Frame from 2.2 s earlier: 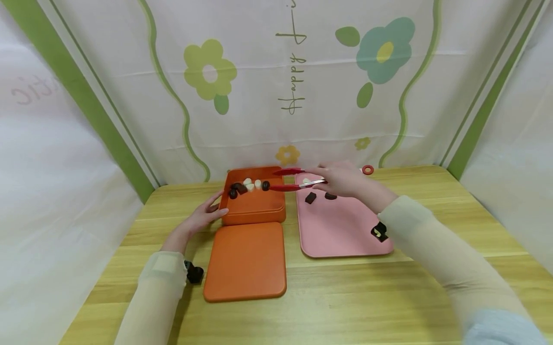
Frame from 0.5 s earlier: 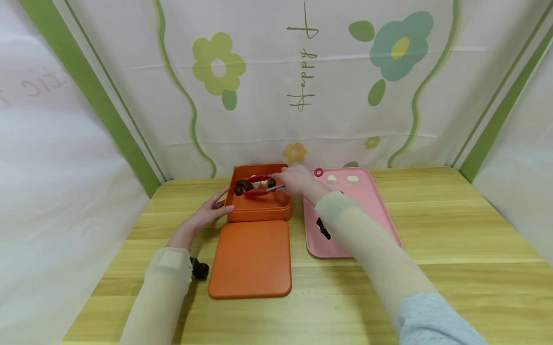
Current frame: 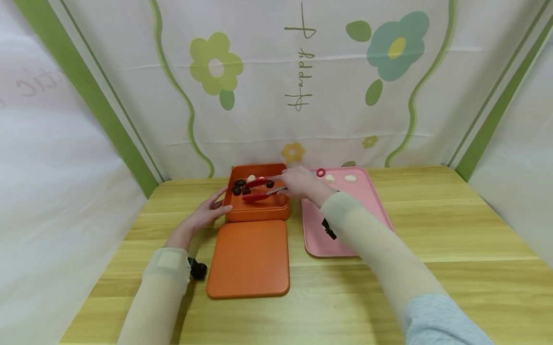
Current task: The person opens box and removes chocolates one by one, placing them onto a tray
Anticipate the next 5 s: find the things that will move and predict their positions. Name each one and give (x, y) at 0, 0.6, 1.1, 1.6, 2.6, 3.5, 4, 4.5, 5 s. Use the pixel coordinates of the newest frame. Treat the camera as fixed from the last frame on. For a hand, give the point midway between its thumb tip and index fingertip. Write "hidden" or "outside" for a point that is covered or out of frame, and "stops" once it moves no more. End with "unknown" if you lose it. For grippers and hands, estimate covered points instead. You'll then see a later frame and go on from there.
red and steel tongs: (276, 185) (275, 185) (273, 187) (284, 182) (322, 177) (379, 186) (399, 192) (405, 196) (401, 196)
square brown chocolate: (246, 191) (244, 190) (245, 190) (253, 184) (281, 176) (330, 181) (351, 184) (359, 190) (356, 193)
right hand: (274, 188) (272, 190) (272, 191) (282, 186) (322, 180) (381, 192) (402, 198) (407, 200) (403, 201)

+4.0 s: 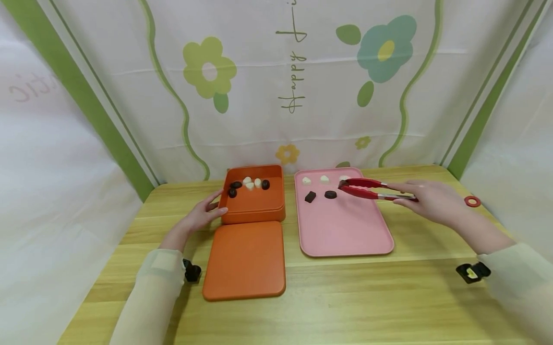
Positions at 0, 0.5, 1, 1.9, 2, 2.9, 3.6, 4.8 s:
red and steel tongs: (391, 191) (397, 195) (393, 196) (388, 188) (382, 187) (321, 178) (284, 179) (263, 186)
square brown chocolate: (344, 184) (352, 190) stops
right hand: (394, 197) (400, 199) (396, 200) (387, 192) (383, 192) (323, 182) (281, 182) (260, 188)

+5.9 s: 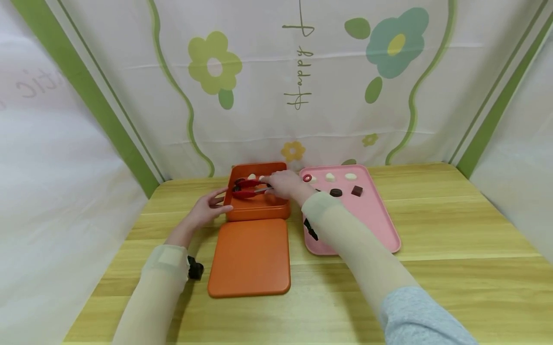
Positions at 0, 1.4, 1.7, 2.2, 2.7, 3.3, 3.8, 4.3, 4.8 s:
red and steel tongs: (264, 187) (296, 177) (308, 179) (331, 184) (357, 197) (367, 213) (364, 216) (365, 217) (364, 204)
oval dark chocolate: (237, 189) (260, 179) (269, 180) (287, 184) (311, 191) (321, 210) (319, 214) stops
right hand: (261, 189) (297, 180) (309, 182) (335, 190) (362, 202) (368, 218) (365, 222) (365, 221) (367, 210)

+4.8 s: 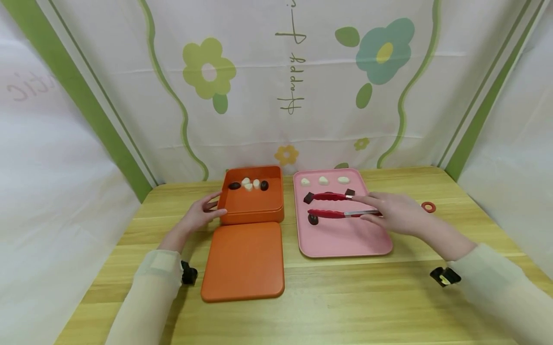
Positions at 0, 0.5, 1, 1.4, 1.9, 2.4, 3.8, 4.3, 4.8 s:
red and steel tongs: (355, 206) (341, 191) (321, 178) (309, 173) (294, 176) (288, 177) (286, 179) (284, 181) (283, 183)
right hand: (359, 211) (342, 195) (323, 182) (311, 175) (294, 176) (287, 179) (285, 183) stops

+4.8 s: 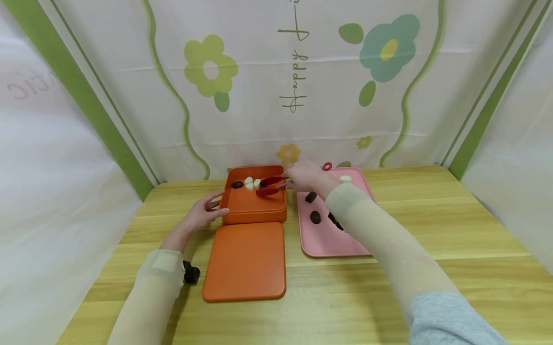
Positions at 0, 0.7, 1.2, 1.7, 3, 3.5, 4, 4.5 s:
red and steel tongs: (285, 182) (293, 177) (313, 179) (333, 182) (377, 214) (378, 217) (380, 214) (369, 201)
oval dark chocolate: (263, 184) (261, 178) (275, 180) (292, 182) (333, 210) (336, 213) stops
right hand: (285, 185) (289, 179) (312, 183) (335, 186) (380, 220) (382, 223) (383, 220) (374, 207)

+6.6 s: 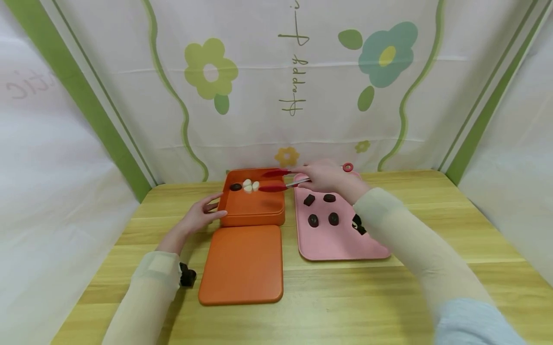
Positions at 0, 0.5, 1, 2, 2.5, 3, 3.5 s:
red and steel tongs: (297, 177) (285, 179) (282, 180) (281, 182) (282, 182) (284, 181) (292, 182)
right hand: (294, 180) (283, 182) (279, 183) (280, 184) (280, 185) (284, 183) (289, 185)

